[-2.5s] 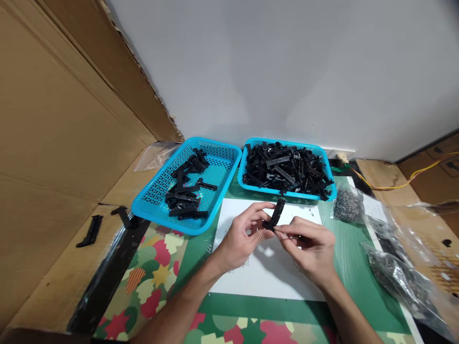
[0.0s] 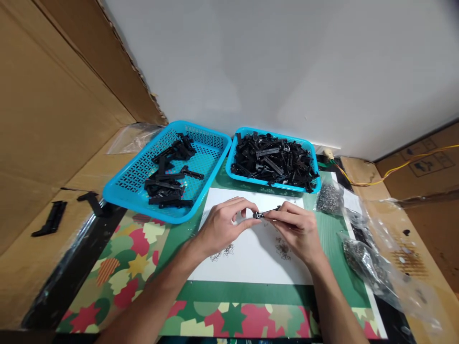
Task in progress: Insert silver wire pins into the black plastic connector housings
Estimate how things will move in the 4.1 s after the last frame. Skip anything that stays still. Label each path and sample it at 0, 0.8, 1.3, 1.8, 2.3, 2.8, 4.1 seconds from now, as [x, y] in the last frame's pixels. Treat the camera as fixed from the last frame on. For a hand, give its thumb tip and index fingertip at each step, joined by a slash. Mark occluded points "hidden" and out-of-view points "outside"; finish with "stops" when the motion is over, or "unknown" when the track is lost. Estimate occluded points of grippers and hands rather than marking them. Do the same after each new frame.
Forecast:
black plastic connector housing: [263, 214] [255, 214] [255, 213] [253, 215] [251, 211] [255, 207] [197, 147]
left hand: [259, 221]/[257, 213] [253, 217]/[253, 217] [253, 217]/[252, 217] [252, 218]/[252, 218] [252, 217]/[248, 216] [247, 211]/[249, 206] [207, 151]/[207, 148]
right hand: [271, 217]/[262, 216] [264, 203]/[263, 207] [263, 203]/[261, 208] [258, 207]/[257, 212] [257, 192]/[248, 184] [267, 214]/[263, 209] [273, 213]/[270, 212]

